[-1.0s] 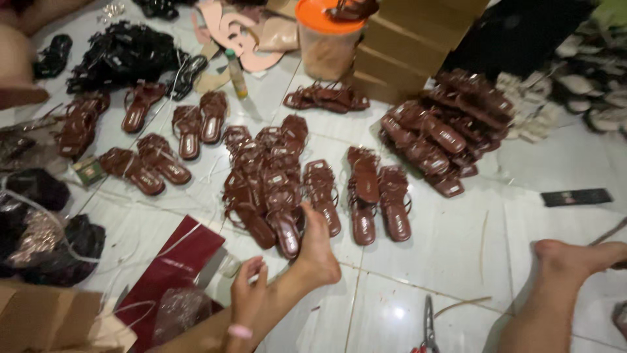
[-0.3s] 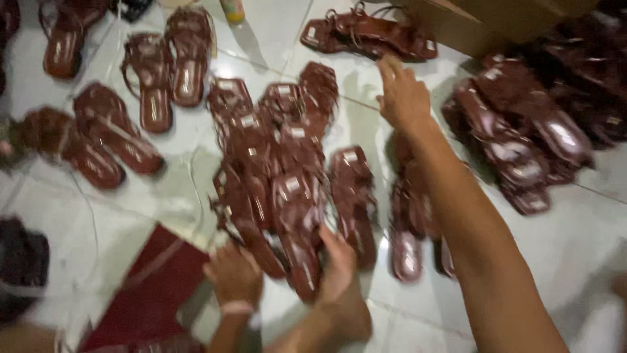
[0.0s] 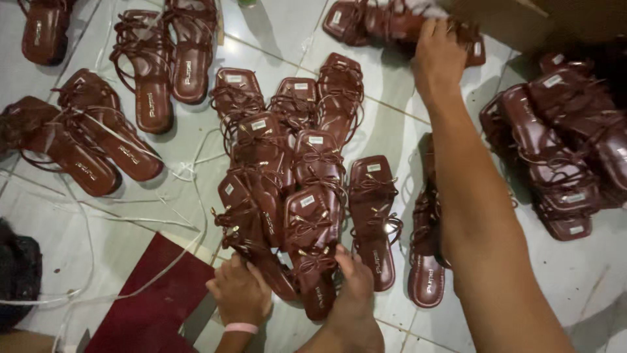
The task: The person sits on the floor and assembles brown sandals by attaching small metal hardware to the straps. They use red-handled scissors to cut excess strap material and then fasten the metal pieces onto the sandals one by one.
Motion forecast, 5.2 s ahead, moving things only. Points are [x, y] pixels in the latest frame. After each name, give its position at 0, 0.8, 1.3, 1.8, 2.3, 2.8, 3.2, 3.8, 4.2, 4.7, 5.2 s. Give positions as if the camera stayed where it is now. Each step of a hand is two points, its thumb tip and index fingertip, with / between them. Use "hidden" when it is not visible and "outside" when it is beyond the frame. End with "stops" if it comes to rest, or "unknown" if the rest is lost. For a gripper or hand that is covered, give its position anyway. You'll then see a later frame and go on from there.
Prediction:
brown strappy sandal: [382, 24] [488, 75] outside outside outside outside outside outside outside outside outside
brown strappy sandal: [423, 32] [597, 37] outside outside outside outside outside stops
brown strappy sandal: [339, 96] [382, 148] [396, 182] stops
left hand: [253, 268]/[240, 259] [249, 260]/[237, 251] [250, 271]/[239, 260] outside outside outside outside outside outside outside outside
right hand: [425, 54]/[431, 31] [578, 95]/[584, 97] outside outside outside outside outside outside outside outside outside

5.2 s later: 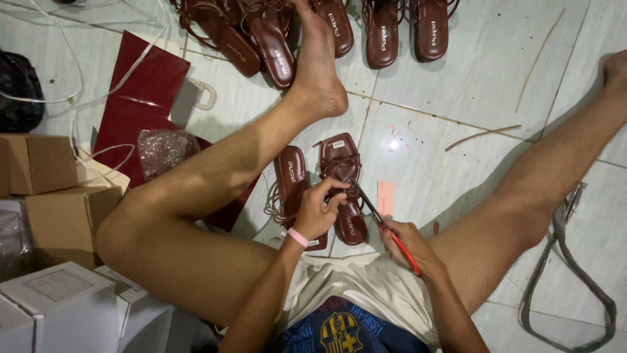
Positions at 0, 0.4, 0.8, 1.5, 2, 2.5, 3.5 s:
brown strappy sandal: [344, 188] [344, 187] [345, 188] [346, 185] [348, 180] [352, 177] [361, 205]
red-handled scissors: [387, 227] [386, 227] [391, 224] [420, 188] [435, 179] [420, 180] [420, 180]
left hand: [343, 195]/[347, 186] [344, 195]/[347, 186] [344, 197]/[345, 184] [348, 198]/[341, 179] [354, 192]/[353, 175] [355, 187]/[356, 175] [360, 191]/[356, 173]
right hand: [383, 229]/[381, 239] [382, 228]/[383, 236] [388, 225]/[390, 236] [409, 193]/[424, 202] [424, 185]/[436, 193] [447, 185]/[452, 193] [392, 217]/[396, 195]

